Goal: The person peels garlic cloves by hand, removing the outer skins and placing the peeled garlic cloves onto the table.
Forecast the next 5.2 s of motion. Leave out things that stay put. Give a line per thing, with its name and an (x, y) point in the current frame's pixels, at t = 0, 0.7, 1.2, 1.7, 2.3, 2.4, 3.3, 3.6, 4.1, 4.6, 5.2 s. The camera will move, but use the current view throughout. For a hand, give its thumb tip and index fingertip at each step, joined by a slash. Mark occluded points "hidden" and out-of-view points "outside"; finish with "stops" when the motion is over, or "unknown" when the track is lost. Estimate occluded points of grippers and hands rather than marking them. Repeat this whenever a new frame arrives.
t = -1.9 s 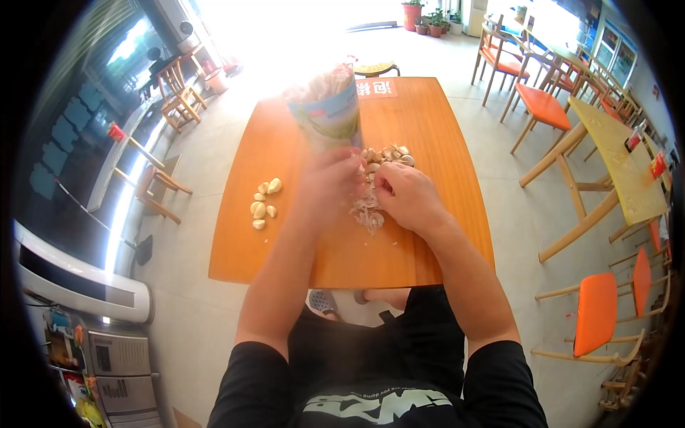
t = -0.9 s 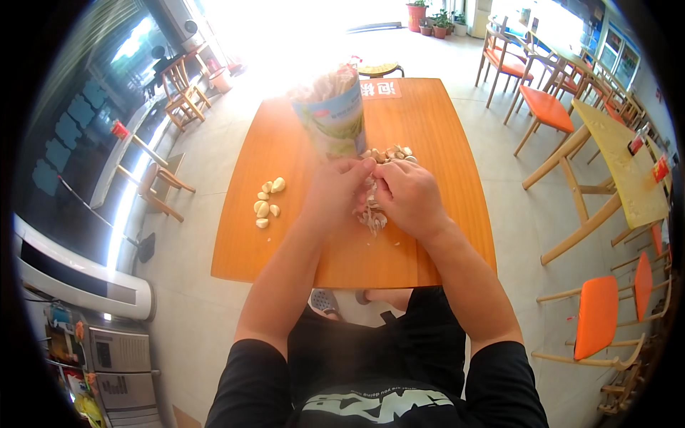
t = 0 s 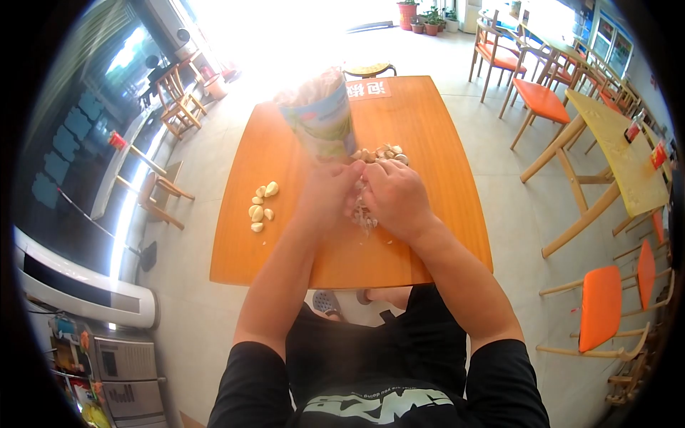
garlic clove: (362, 171) (362, 185) (351, 170) (356, 171) (359, 169) (358, 171) (358, 174) (355, 173) (365, 176) (350, 164) (364, 175)
left hand: (360, 163)/(360, 181) (359, 169)/(361, 183) (342, 155)/(352, 160) (349, 157)/(358, 167) (353, 156)/(354, 175) (353, 158)/(354, 175) (357, 161)/(358, 178) (353, 156)/(358, 171) (360, 172)/(366, 174) (337, 158)/(348, 153) (357, 168)/(360, 166)
right hand: (369, 186)/(372, 179) (382, 169)/(387, 169) (377, 176)/(375, 173) (366, 182)/(370, 181) (366, 184)/(369, 182) (364, 186)/(368, 185) (364, 186)/(370, 182) (364, 179)/(369, 177) (386, 161)/(393, 164) (368, 180)/(367, 179) (375, 172)/(378, 171)

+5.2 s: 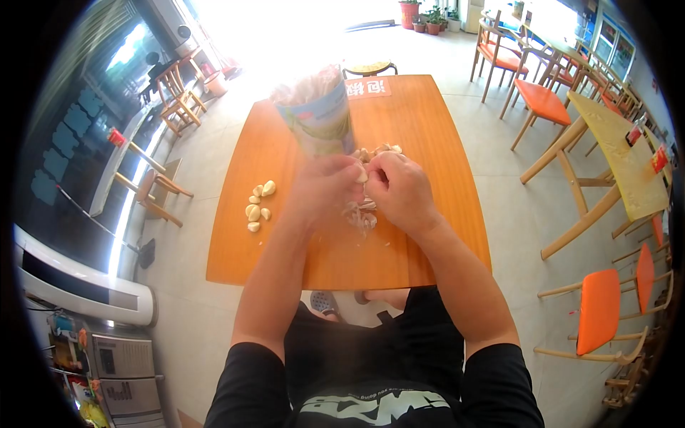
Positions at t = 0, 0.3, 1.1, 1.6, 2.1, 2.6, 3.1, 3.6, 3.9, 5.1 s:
garlic clove: (362, 175) (361, 178) (356, 165) (360, 168) (360, 166) (364, 169) (362, 170) (362, 180) (346, 165) (360, 174)
left hand: (355, 168)/(358, 166) (354, 170)/(362, 166) (348, 162)/(354, 153) (353, 166)/(356, 158) (355, 166)/(356, 159) (359, 169)/(360, 159) (356, 167)/(358, 159) (361, 180)/(360, 165) (339, 159)/(348, 149) (357, 169)/(355, 163)
right hand: (373, 172)/(377, 172) (388, 167)/(390, 167) (368, 174)/(371, 168) (370, 176)/(374, 173) (374, 171)/(373, 168) (374, 173)/(374, 170) (375, 173)/(373, 170) (378, 171)/(381, 170) (377, 178)/(379, 179) (371, 177)/(373, 177)

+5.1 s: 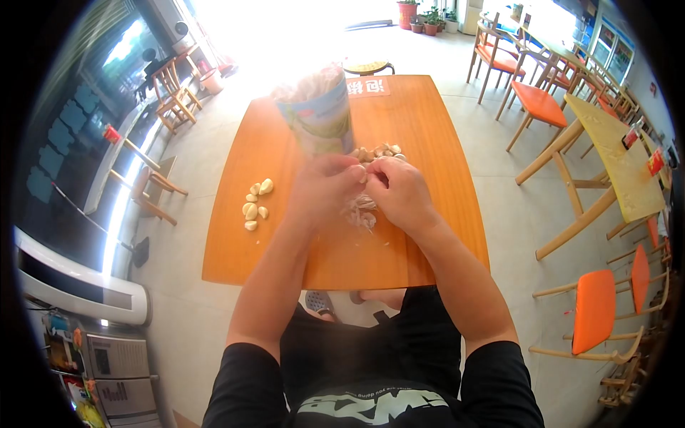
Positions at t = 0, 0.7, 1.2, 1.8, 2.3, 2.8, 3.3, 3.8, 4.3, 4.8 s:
garlic clove: (361, 173) (364, 184) (357, 166) (358, 166) (363, 169) (361, 181) (351, 173) (355, 175) (361, 189) (350, 165)
left hand: (358, 168)/(355, 163) (360, 174)/(365, 167) (346, 160)/(353, 155) (349, 162)/(353, 157) (357, 165)/(356, 160) (354, 179)/(358, 174) (342, 171)/(351, 164) (349, 171)/(354, 166) (357, 186)/(363, 172) (340, 161)/(348, 152)
right hand: (372, 176)/(373, 176) (387, 165)/(391, 168) (372, 170)/(373, 168) (369, 172)/(371, 170) (375, 172)/(376, 172) (376, 172)/(379, 174) (379, 184)/(383, 185) (367, 177)/(369, 175) (379, 170)/(384, 171) (374, 176)/(378, 177)

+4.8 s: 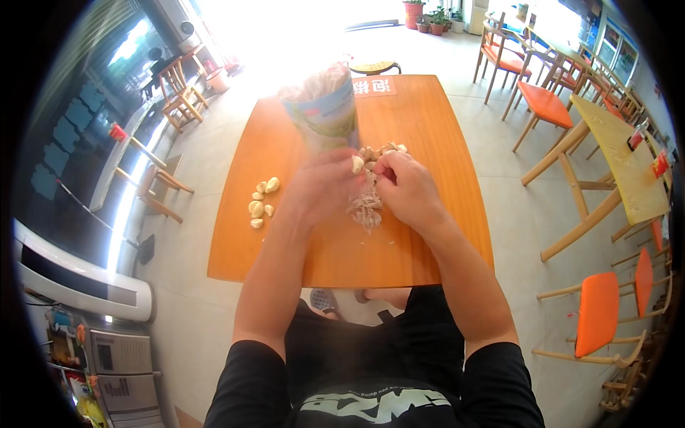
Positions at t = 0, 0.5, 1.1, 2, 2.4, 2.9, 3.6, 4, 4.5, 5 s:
garlic clove: (356, 164) (368, 170) (370, 169) (356, 163) (369, 164) (368, 165) (365, 162) (370, 167) (371, 168) (355, 158)
left hand: (346, 160)/(354, 151) (360, 168)/(366, 159) (360, 166)/(368, 158) (341, 158)/(355, 150) (359, 162)/(365, 154) (360, 165)/(366, 156) (357, 161)/(364, 154) (366, 167)/(367, 158) (367, 168)/(370, 157) (344, 154)/(357, 144)
right hand: (380, 175)/(384, 176) (377, 171)/(377, 171) (378, 171)/(375, 173) (382, 181)/(383, 179) (373, 164)/(379, 167) (380, 166)/(382, 168) (378, 164)/(378, 162) (380, 169)/(382, 168) (384, 171)/(383, 170) (391, 158)/(386, 158)

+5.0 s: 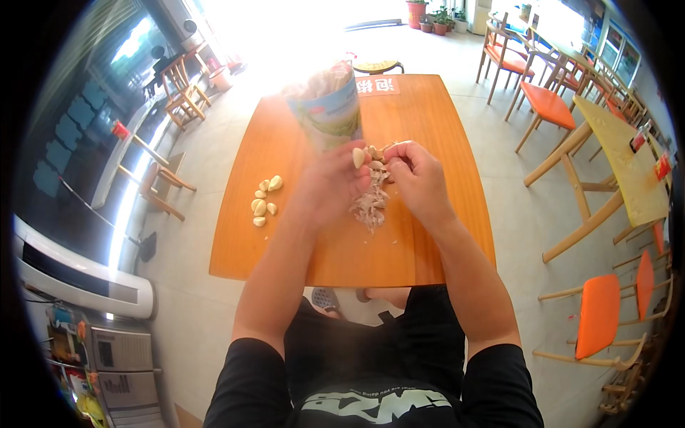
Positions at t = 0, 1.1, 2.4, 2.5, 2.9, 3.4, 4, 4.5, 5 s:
garlic clove: (359, 157) hidden (250, 189) stops
garlic clove: hidden (353, 181) (349, 180) (350, 180) (358, 169) (371, 152) (370, 156) (366, 162) (365, 163)
left hand: (347, 153)/(361, 143) (334, 167)/(325, 168) (340, 188)/(337, 186) (341, 187)/(337, 186) (352, 176)/(347, 175) (372, 157)/(377, 156) (368, 160)/(373, 166) (366, 169)/(365, 175) (364, 165)/(366, 170)
right hand: (394, 157)/(389, 157) (505, 346)/(473, 308) (382, 166)/(379, 168) (376, 162)/(373, 163) (380, 160)/(377, 155) (383, 157)/(383, 151) (379, 159)/(381, 154) (376, 173)/(379, 167) (375, 172)/(378, 167)

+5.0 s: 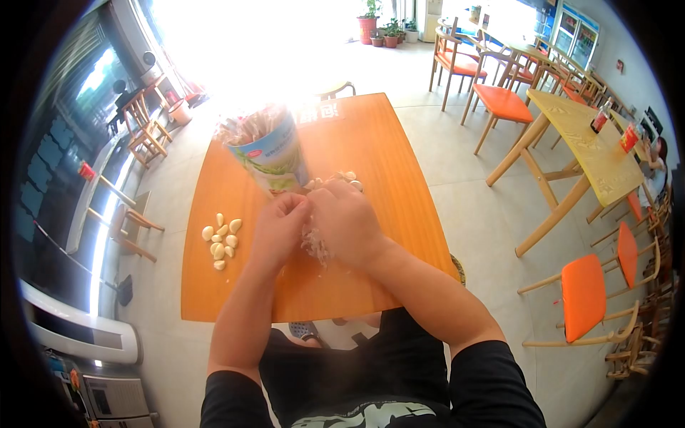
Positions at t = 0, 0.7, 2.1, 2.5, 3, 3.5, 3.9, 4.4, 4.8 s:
left hand: (308, 201)/(311, 206) (311, 209)/(311, 210) (308, 200)/(311, 194) (303, 193)/(306, 194) (305, 196)/(307, 195) (308, 196)/(312, 198) (307, 197)/(313, 195) (287, 189)/(292, 185) (284, 187)/(292, 182)
right hand: (317, 209)/(319, 204) (321, 196)/(318, 194) (317, 192)/(313, 191) (312, 198)/(314, 196) (318, 203)/(318, 199) (320, 204)/(324, 204) (318, 204)/(322, 202) (319, 215)/(321, 214) (317, 203)/(317, 196)

